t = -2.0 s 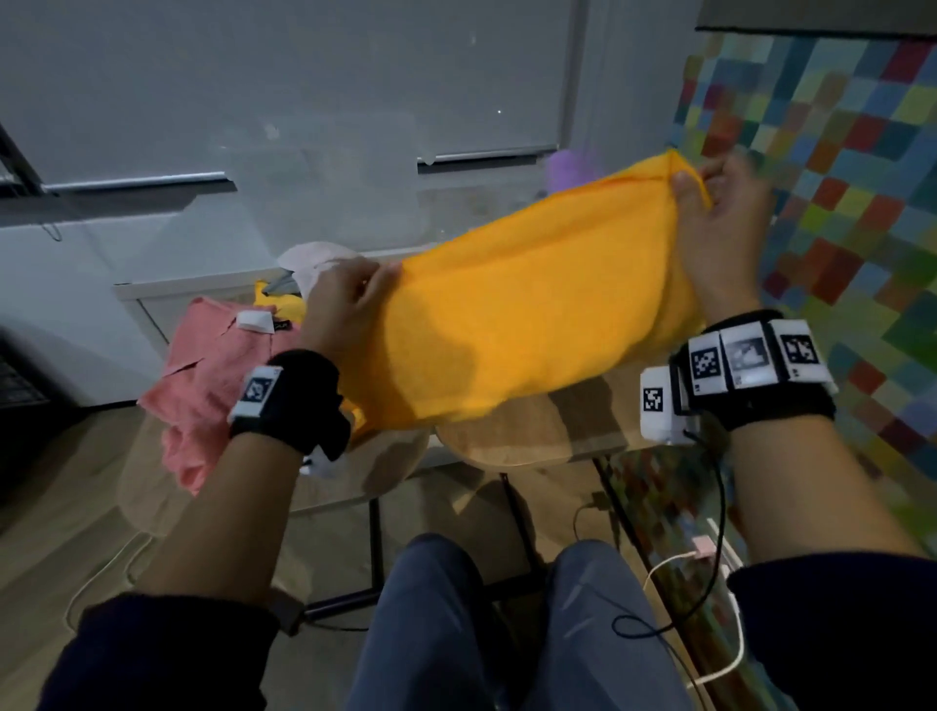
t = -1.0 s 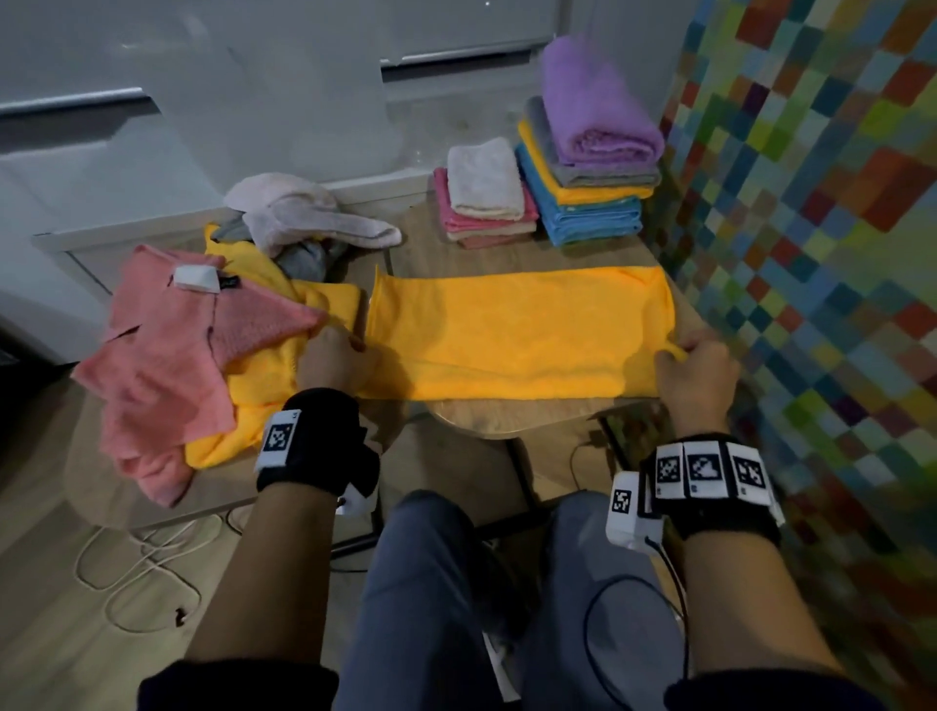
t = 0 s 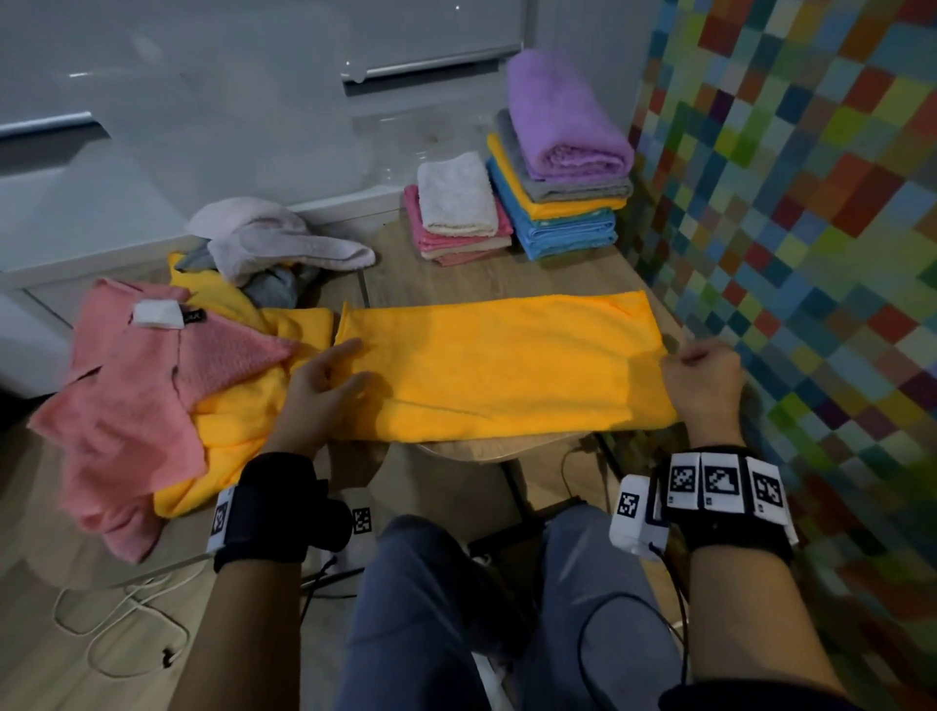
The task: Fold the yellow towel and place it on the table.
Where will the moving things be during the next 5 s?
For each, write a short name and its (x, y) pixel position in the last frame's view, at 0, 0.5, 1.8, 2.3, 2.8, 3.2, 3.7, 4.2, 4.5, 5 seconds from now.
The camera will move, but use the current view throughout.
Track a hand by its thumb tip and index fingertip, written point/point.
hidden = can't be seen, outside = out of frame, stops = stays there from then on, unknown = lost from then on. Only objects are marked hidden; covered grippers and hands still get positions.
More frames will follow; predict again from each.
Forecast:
yellow towel: (501, 368) (499, 366) (501, 367) (507, 373) (508, 375) (500, 366) (453, 358) (451, 362) (448, 365) (518, 356)
left hand: (368, 372)/(363, 340) (380, 363)/(386, 332) (475, 400)/(445, 349) (447, 405)/(420, 359) (433, 404)/(400, 361) (438, 405)/(401, 356) (474, 369)/(463, 357) (457, 380)/(453, 342) (462, 406)/(455, 366) (470, 322)/(498, 345)
right hand: (671, 356)/(674, 359) (638, 308)/(641, 313) (594, 323)/(609, 296) (577, 367)/(577, 339) (633, 375)/(662, 422) (629, 344)/(641, 356) (474, 412)/(469, 389) (512, 396)/(505, 383) (520, 385)/(543, 392) (573, 332)/(583, 317)

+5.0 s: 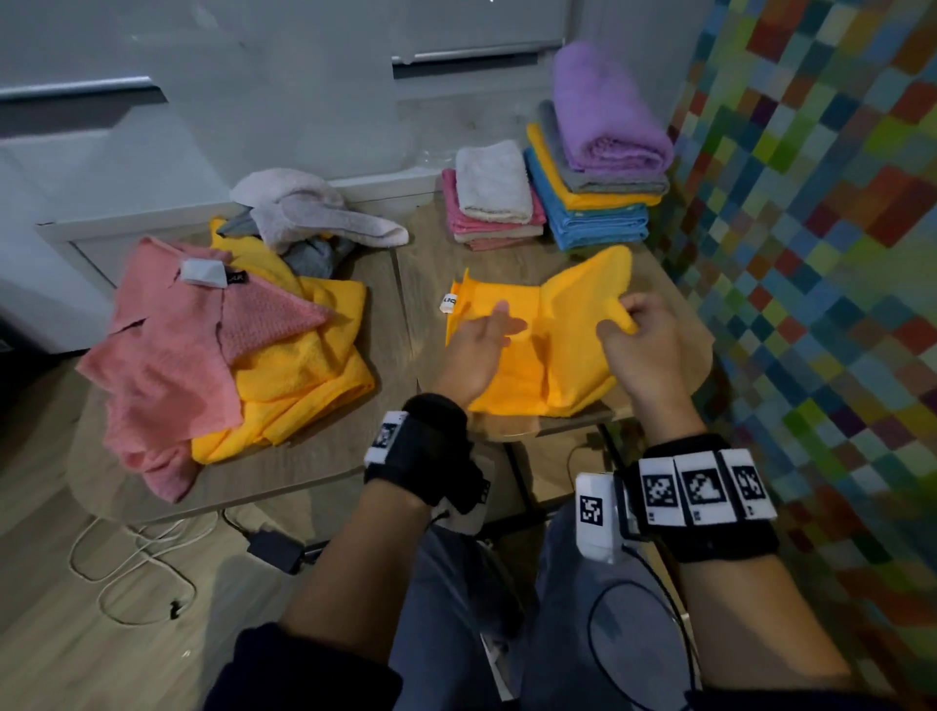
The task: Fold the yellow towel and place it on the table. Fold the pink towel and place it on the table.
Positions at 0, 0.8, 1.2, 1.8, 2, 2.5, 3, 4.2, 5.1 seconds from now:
yellow towel: (548, 337) (491, 330) (499, 340) (537, 228) (590, 91) (610, 83) (600, 102) (609, 78) (609, 78)
salmon pink towel: (176, 352) (176, 352) (176, 352) (176, 352) (176, 352) (176, 352) (176, 352) (181, 335) (241, 326)
yellow towel: (293, 364) (293, 364) (293, 364) (293, 364) (293, 364) (293, 364) (293, 364) (293, 364) (334, 355)
left hand: (504, 302)/(527, 327) (457, 320)/(444, 299) (482, 331)/(442, 328) (492, 216)/(491, 206) (543, 115)/(550, 71) (596, 118)/(567, 95) (544, 153)/(546, 146) (329, 274)/(333, 275) (126, 166)/(185, 187)
right hand: (603, 318)/(614, 305) (492, 356)/(496, 324) (532, 332)/(552, 319) (562, 241)/(569, 190) (626, 111)/(613, 46) (643, 91)/(634, 67) (577, 115)/(571, 100) (366, 311)/(355, 247) (349, 402)/(327, 368)

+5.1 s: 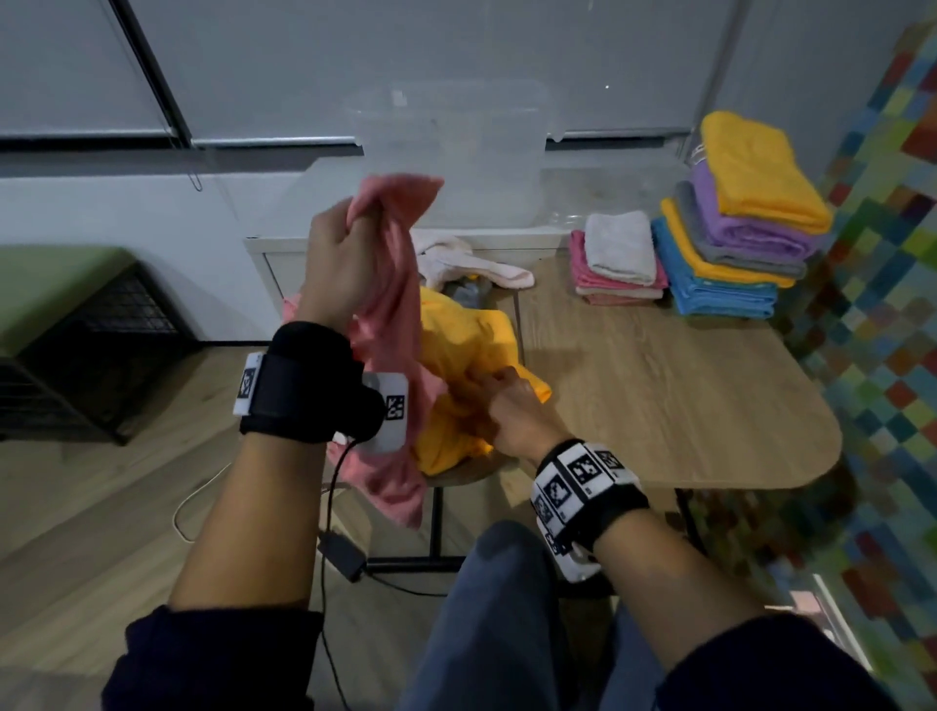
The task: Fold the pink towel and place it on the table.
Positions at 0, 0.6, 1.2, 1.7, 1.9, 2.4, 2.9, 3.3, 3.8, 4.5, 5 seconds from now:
salmon pink towel: (389, 337) (482, 310) (477, 269) (601, 300) (620, 338) (569, 395) (585, 390) (607, 383) (580, 355) (585, 184) (547, 385)
yellow towel: (464, 374) (381, 324) stops
left hand: (378, 204)/(408, 223) (541, 219)/(538, 191) (310, 249)/(285, 239) (388, 244)/(374, 200) (438, 266)/(418, 225) (437, 345)/(433, 335) (426, 432)/(419, 416) (414, 345)/(420, 347) (379, 397)/(390, 364) (317, 114)/(320, 89) unknown
right hand: (468, 419)/(453, 385) (498, 266)/(489, 232) (672, 170)/(688, 140) (933, 179)/outside outside (690, 370)/(687, 373) (467, 457)/(473, 439) (526, 392)/(518, 371) (856, 379)/(854, 344) outside (852, 467)/(821, 465)

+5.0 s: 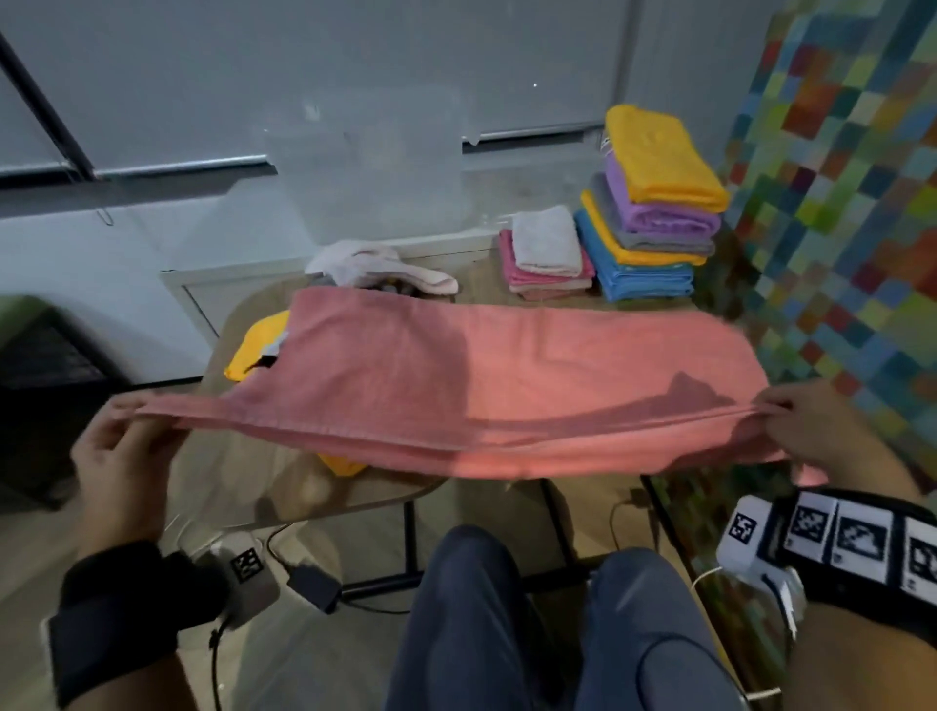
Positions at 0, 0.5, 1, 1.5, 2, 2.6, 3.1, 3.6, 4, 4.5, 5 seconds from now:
salmon pink towel: (490, 386) (494, 398) (511, 363) (497, 377) (458, 396) (461, 386) (490, 392) (506, 391) (510, 401) (493, 399) (489, 387)
right hand: (769, 427)/(743, 429) (774, 415)/(743, 416) (782, 303)/(782, 313) (694, 348)/(689, 347) (671, 348)/(661, 357) (701, 319)/(702, 328) (639, 384)/(631, 378) (629, 403)/(627, 377) (638, 411)/(633, 387) (688, 401)/(681, 388) (715, 395)/(712, 384)

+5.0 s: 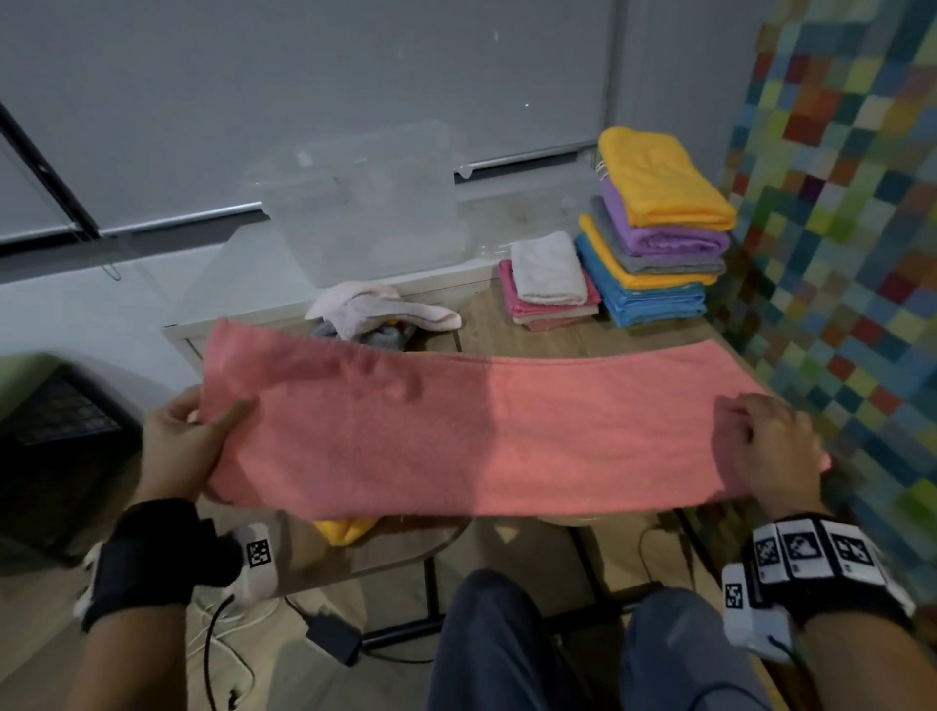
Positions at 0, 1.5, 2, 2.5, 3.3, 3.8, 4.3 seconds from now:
salmon pink towel: (498, 432) (514, 443) (507, 442) (497, 443) (511, 437) (523, 441) (429, 446)
left hand: (254, 402)/(244, 393) (277, 385)/(270, 393) (256, 351)/(252, 360) (276, 368)/(291, 354) (290, 409)/(264, 403) (271, 445)/(256, 447) (271, 433)/(283, 430)
right hand: (742, 424)/(737, 411) (763, 419)/(768, 438) (777, 409)/(785, 419) (748, 368)/(751, 376) (756, 407)/(780, 411) unknown

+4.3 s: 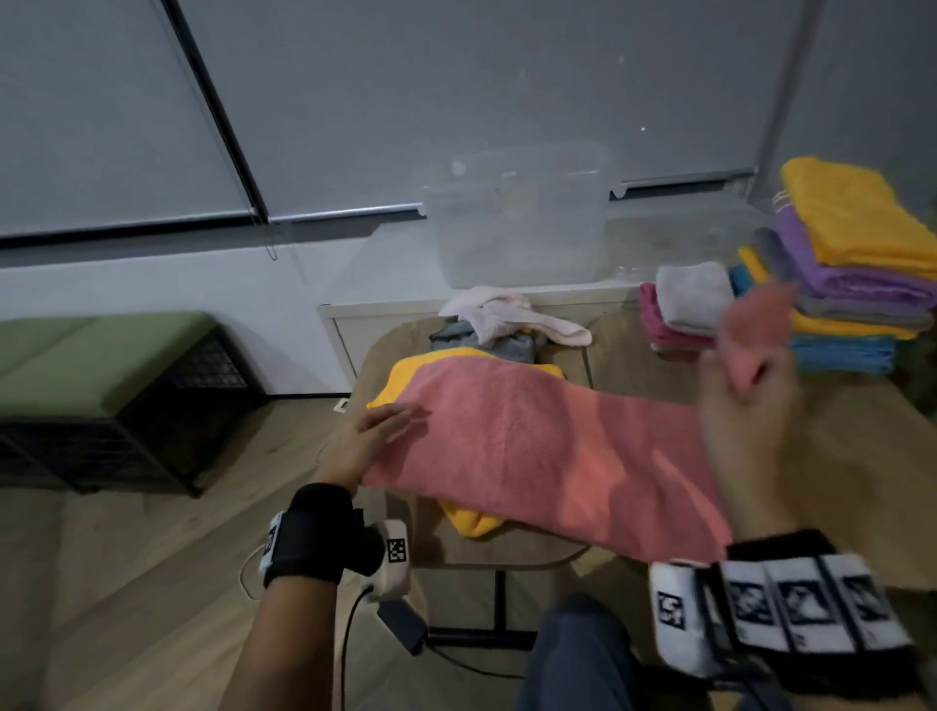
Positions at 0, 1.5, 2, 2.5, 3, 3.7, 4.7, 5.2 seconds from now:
salmon pink towel: (578, 457) (525, 446) (519, 447) (517, 452) (527, 448) (752, 465) (786, 471) (779, 472)
left hand: (418, 415)/(427, 414) (411, 417)/(402, 406) (422, 422)/(422, 388) (428, 414)/(405, 432) (442, 390)/(424, 396) (621, 441)/(628, 434) (643, 427)/(635, 444) (630, 439)/(639, 420)
right hand: (718, 353)/(742, 369) (454, 501)/(439, 486) (447, 521)/(433, 519) (632, 441)/(631, 449) (624, 440)/(632, 442) (901, 478)/(898, 453) (654, 512)/(643, 504) (667, 529)/(636, 505)

